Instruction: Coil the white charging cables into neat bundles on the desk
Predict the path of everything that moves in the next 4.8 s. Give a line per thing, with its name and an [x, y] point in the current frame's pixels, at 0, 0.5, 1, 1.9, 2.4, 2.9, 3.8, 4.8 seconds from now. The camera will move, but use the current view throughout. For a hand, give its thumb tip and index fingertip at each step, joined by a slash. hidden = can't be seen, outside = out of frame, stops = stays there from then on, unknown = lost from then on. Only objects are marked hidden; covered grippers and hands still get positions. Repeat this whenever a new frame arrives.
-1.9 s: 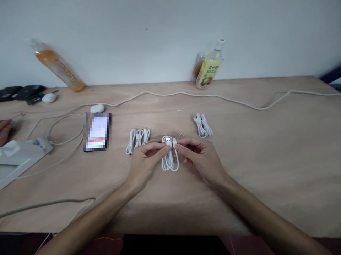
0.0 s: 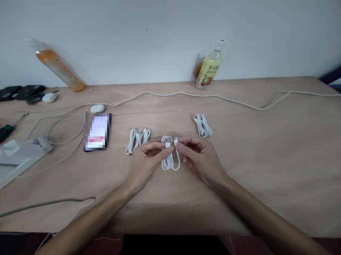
left hand: [174, 148]/[171, 146] [175, 148]/[174, 145] [169, 144]/[173, 148] [174, 145]/[179, 142] [175, 146]/[183, 147] [175, 146]/[184, 148] [175, 146]/[183, 148] [174, 146]/[183, 145]
right hand: [174, 143]/[172, 144] [174, 144]/[176, 146] [172, 146]/[179, 149] [174, 145]/[176, 147] [173, 146]/[176, 149] [173, 146]/[177, 148] [172, 147]/[177, 149] [175, 146]/[183, 148]

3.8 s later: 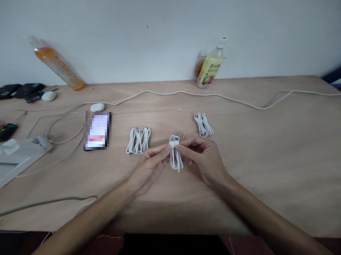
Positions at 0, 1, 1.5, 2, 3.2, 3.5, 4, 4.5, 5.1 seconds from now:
white USB charging cable: [175, 154] [176, 155] [176, 154] [176, 154] [169, 148] [171, 150] [171, 154] [171, 157] [171, 157]
left hand: [176, 146]/[183, 149] [174, 147]/[183, 145] [175, 146]/[182, 147] [175, 146]/[181, 146] [164, 137]/[161, 143] [171, 143]/[167, 148] [178, 148]/[176, 149] [177, 149]/[176, 154] [177, 151]/[176, 153]
right hand: [173, 147]/[177, 149] [176, 147]/[183, 149] [175, 146]/[183, 149] [175, 145]/[182, 148] [179, 138]/[182, 143] [178, 140]/[176, 144] [177, 143]/[175, 147] [174, 147]/[171, 144] [174, 147]/[171, 145]

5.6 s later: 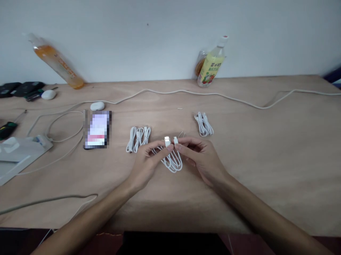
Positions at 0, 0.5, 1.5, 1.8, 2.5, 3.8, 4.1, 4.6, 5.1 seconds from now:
white USB charging cable: [171, 156] [170, 153] [167, 149] [166, 148] [169, 150] [172, 152] [172, 158] [169, 157] [172, 149]
left hand: [175, 147]/[174, 151] [165, 137]/[164, 138] [173, 146]/[165, 124] [173, 144]/[174, 134] [170, 140]/[173, 133] [173, 142]/[179, 152] [177, 146]/[179, 155] [171, 139]/[177, 142] [184, 163]/[165, 127]
right hand: [173, 146]/[172, 144] [179, 136]/[181, 145] [178, 143]/[181, 144] [167, 153]/[175, 160] [180, 137]/[179, 144] [175, 141]/[175, 146] [176, 141]/[180, 150] [177, 151]/[181, 151] [176, 144]/[184, 149]

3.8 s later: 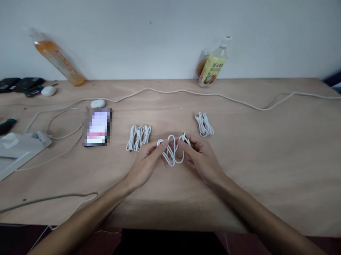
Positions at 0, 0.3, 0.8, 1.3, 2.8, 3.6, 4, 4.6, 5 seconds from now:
white USB charging cable: [172, 150] [172, 156] [169, 155] [173, 147] [175, 152] [174, 147] [176, 149] [174, 143] [174, 144]
left hand: [174, 140]/[180, 150] [178, 144]/[179, 154] [172, 137]/[177, 140] [184, 161]/[166, 125] [178, 148]/[183, 147] [163, 135]/[176, 128] [184, 156]/[184, 140] [176, 143]/[175, 124] [177, 147]/[178, 126]
right hand: [175, 140]/[175, 145] [177, 139]/[180, 148] [178, 149]/[182, 149] [176, 142]/[184, 148] [179, 138]/[182, 146] [184, 132]/[183, 135] [181, 136]/[180, 130] [178, 139]/[179, 128] [177, 140]/[170, 144]

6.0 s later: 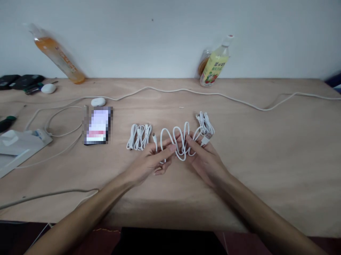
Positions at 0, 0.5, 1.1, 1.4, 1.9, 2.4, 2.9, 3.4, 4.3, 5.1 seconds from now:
white USB charging cable: [179, 143] [179, 144] [180, 145] [180, 147] [181, 144] [178, 141] [174, 142] [173, 139] [170, 140] [171, 140]
left hand: [182, 149]/[187, 140] [182, 151]/[185, 140] [191, 170]/[188, 155] [195, 174]/[194, 152] [186, 155]/[188, 157] [171, 137]/[180, 134] [159, 132]/[172, 125] [176, 144]/[168, 119] [179, 144]/[177, 135] [168, 134]/[170, 148]
right hand: [183, 136]/[179, 141] [185, 137]/[180, 140] [166, 157]/[168, 154] [167, 156]/[167, 158] [179, 142]/[174, 147] [180, 135]/[170, 135] [184, 138]/[174, 133] [189, 138]/[179, 135] [183, 135]/[175, 136] [177, 139]/[178, 146]

